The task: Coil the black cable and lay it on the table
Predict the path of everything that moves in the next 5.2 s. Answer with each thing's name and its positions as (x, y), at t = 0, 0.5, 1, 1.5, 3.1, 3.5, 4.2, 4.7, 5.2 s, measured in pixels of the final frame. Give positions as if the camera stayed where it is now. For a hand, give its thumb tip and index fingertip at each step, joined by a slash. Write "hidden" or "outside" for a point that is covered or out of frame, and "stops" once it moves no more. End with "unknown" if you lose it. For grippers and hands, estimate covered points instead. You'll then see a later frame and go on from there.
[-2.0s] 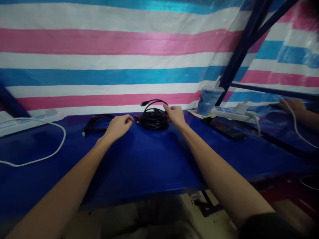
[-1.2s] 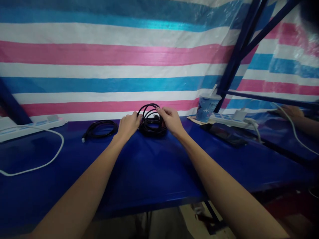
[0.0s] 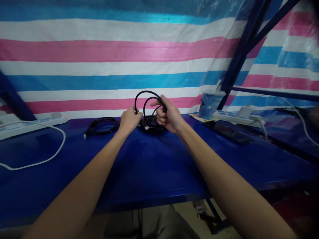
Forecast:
coiled black HDMI cable: (150, 108) (146, 111) (136, 105) (156, 107) (157, 117) (155, 114) (163, 109) (161, 120) (142, 117)
left hand: (141, 113)/(140, 113) (140, 103)/(140, 107) (131, 108)/(132, 107) (150, 103)/(149, 110) (164, 113)/(161, 116) (150, 115)/(149, 112) (144, 97)/(138, 89) (173, 117)/(171, 117) (142, 111)/(139, 113)
right hand: (159, 95)/(152, 106) (159, 96)/(148, 105) (144, 107)/(143, 105) (165, 100)/(168, 95) unknown

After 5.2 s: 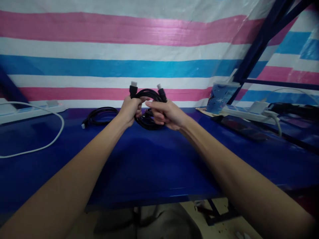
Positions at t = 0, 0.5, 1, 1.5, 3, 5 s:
coiled black HDMI cable: (148, 105) (157, 111) (152, 116) (152, 112) (155, 124) (104, 109)
left hand: (148, 99)/(143, 101) (157, 95)/(147, 111) (155, 117)/(139, 121) (149, 119)/(138, 118) (155, 129)/(144, 134) unknown
right hand: (146, 103)/(155, 110) (154, 106)/(165, 116) (154, 115)/(161, 116) (153, 117)/(163, 119) (153, 121)/(160, 127) (114, 110)/(117, 109)

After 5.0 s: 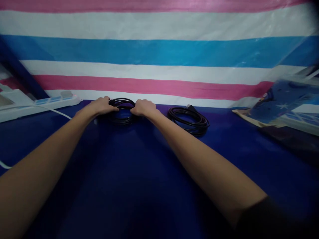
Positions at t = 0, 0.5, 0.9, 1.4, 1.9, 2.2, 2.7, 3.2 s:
right hand: (133, 110)/(135, 107) (131, 109)/(132, 109) (131, 110)/(135, 112) (165, 120)/(164, 125) (197, 150)/(197, 155) (193, 161)/(193, 165) (192, 165)/(193, 168) (193, 166)/(194, 169)

